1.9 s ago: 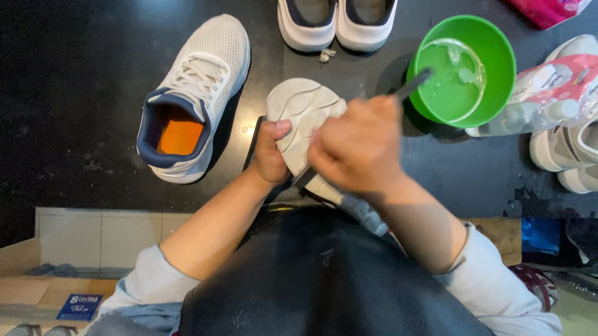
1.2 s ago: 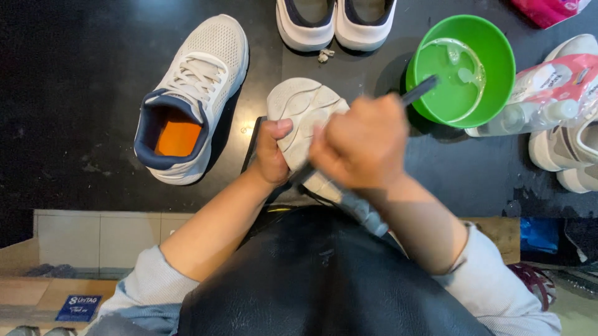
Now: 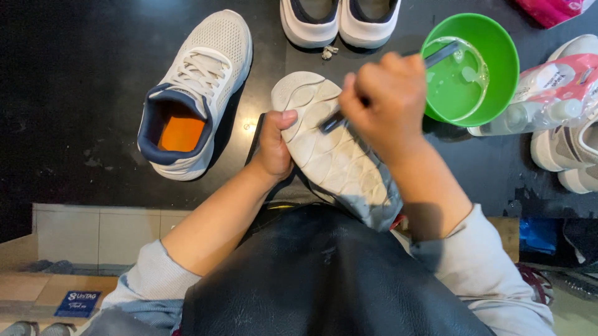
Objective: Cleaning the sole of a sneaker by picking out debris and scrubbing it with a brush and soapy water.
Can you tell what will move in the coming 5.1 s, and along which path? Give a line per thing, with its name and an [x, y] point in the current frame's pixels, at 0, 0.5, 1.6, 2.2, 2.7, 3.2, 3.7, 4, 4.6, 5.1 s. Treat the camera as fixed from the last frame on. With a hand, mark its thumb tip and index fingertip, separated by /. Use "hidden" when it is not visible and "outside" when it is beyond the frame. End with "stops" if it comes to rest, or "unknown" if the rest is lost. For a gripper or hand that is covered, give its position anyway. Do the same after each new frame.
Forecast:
white sneaker with patterned sole: [335, 152] [332, 148] [332, 148] [335, 151] [335, 151] [329, 151] [333, 153] [332, 153] [335, 151] [393, 145]
black toothbrush: [389, 87] [361, 118] [363, 117] [395, 97] [381, 104] [356, 118] [387, 97] [366, 109] [408, 98] [478, 116]
left hand: [289, 115]/[319, 94] [294, 109]/[327, 99] [288, 95]/[321, 99] [286, 94]/[316, 91] [289, 97]/[320, 93] [283, 103]/[309, 112] [280, 108]/[313, 96] [286, 100]/[314, 94] [285, 90]/[315, 83] [412, 65]/[421, 79]
right hand: [352, 76]/[371, 101] [310, 116]/[334, 141] [311, 104]/[333, 129] [354, 84]/[374, 108] [330, 93]/[354, 114] [315, 110]/[328, 128] [350, 97]/[359, 103] [322, 102]/[342, 118] [358, 86]/[381, 102] [475, 128]/[476, 106]

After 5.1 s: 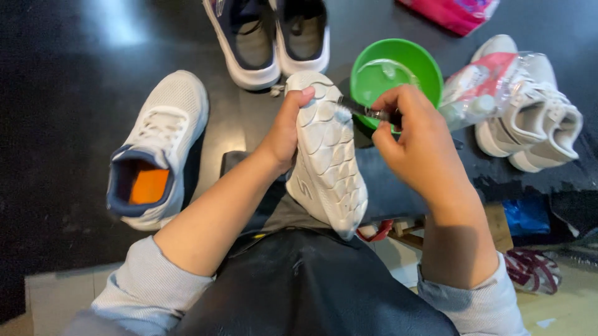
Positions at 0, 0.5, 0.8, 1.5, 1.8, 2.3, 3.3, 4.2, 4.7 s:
white sneaker with patterned sole: [327, 157] [345, 147] [337, 143] [322, 143] [277, 164] [258, 174] stops
black toothbrush: [385, 116] [399, 102] [397, 98] [407, 112] [401, 113] [403, 102] [393, 108] [306, 118] [295, 128]
left hand: [317, 86]/[337, 94] [364, 69]/[363, 88] [355, 62]/[356, 83] [298, 70]/[317, 78] [212, 140]/[260, 110] [193, 158]/[235, 121] [201, 152]/[244, 118] [202, 152]/[249, 121] [200, 152]/[239, 123]
right hand: [386, 126]/[380, 108] [382, 108]/[373, 99] [385, 102]/[376, 90] [396, 113]/[390, 102] [394, 119]/[383, 105] [395, 105]/[389, 93] [374, 100]/[378, 100] [268, 137]/[278, 138] [248, 152]/[265, 152]

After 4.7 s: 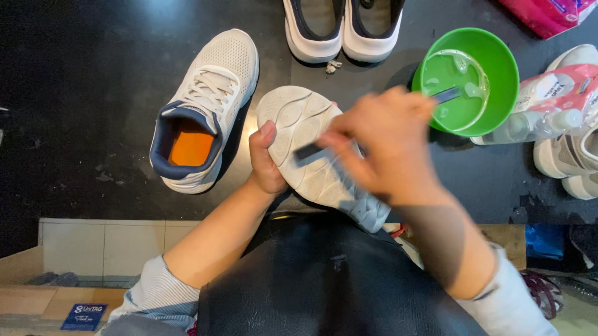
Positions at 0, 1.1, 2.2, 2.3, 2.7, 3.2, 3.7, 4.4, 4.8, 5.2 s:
black toothbrush: [377, 123] [390, 113] [407, 105] [349, 136] [356, 128] [359, 116] [400, 95] [366, 113] [361, 114] [369, 113]
right hand: [321, 138]/[332, 140] [336, 127]/[344, 126] [352, 119]/[363, 119] [308, 150]/[318, 146] [299, 151]/[311, 147] [311, 139]/[321, 134] [349, 112]/[362, 111] [319, 127]/[331, 127] [316, 131]/[327, 129] [321, 130]/[330, 128]

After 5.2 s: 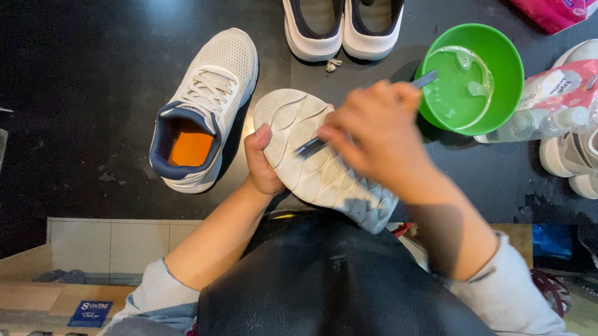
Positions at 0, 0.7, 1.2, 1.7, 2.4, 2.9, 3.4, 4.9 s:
black toothbrush: [367, 114] [352, 136] [379, 114] [397, 106] [378, 110] [389, 109] [364, 126] [388, 91]
right hand: [319, 131]/[328, 129] [298, 154]/[310, 147] [328, 126]/[339, 124] [341, 114]/[353, 116] [330, 121]/[342, 119] [332, 121]/[354, 118] [310, 141]/[326, 138] [331, 114]/[350, 117]

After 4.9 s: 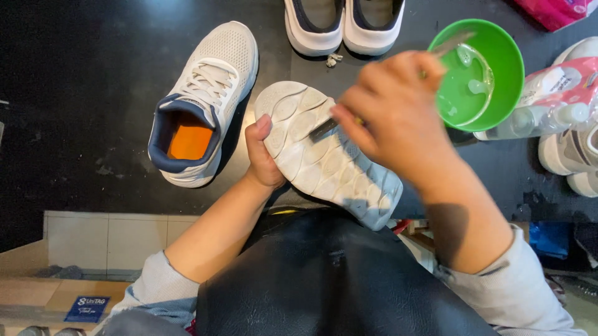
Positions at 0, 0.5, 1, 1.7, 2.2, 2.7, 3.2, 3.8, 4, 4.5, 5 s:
black toothbrush: [391, 85] [384, 97] [351, 119] [354, 111] [383, 87] [343, 124] [370, 101] [347, 129] [384, 98] [346, 130] [382, 95]
right hand: [333, 108]/[352, 111] [325, 117]/[341, 118] [302, 151]/[320, 141] [304, 139]/[321, 132] [323, 99]/[346, 110] [287, 148]/[309, 144] [323, 116]/[339, 117] [298, 165]/[317, 150] [330, 119]/[347, 115] [297, 160]/[313, 149] [336, 103]/[351, 108]

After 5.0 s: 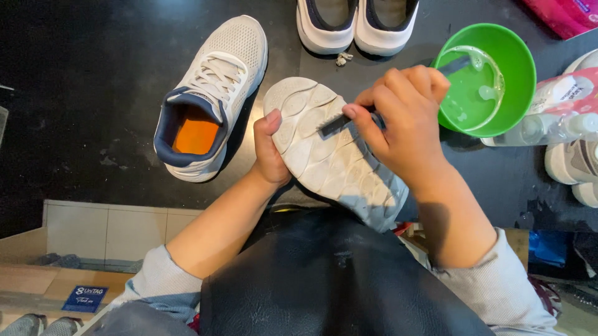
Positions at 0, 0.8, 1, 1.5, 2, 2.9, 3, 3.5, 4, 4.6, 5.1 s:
black toothbrush: [394, 97] [398, 95] [376, 97] [403, 72] [358, 90] [397, 73] [354, 110] [402, 72] [352, 126] [406, 86] [368, 117]
left hand: [273, 113]/[315, 95] [274, 112]/[315, 95] [273, 113]/[313, 97] [275, 115]/[322, 94] [277, 118]/[317, 101] [276, 126]/[316, 107] [278, 127]/[321, 108] [288, 127]/[328, 108] [288, 117]/[327, 115] [289, 120]/[322, 108] [286, 120]/[321, 103]
right hand: [347, 104]/[362, 109] [337, 104]/[356, 111] [322, 114]/[340, 113] [333, 91]/[361, 99] [299, 124]/[324, 123] [337, 90]/[355, 97] [299, 132]/[320, 134] [353, 78]/[370, 91] [303, 145]/[323, 149] [355, 97]/[372, 105] [323, 131]/[341, 137]

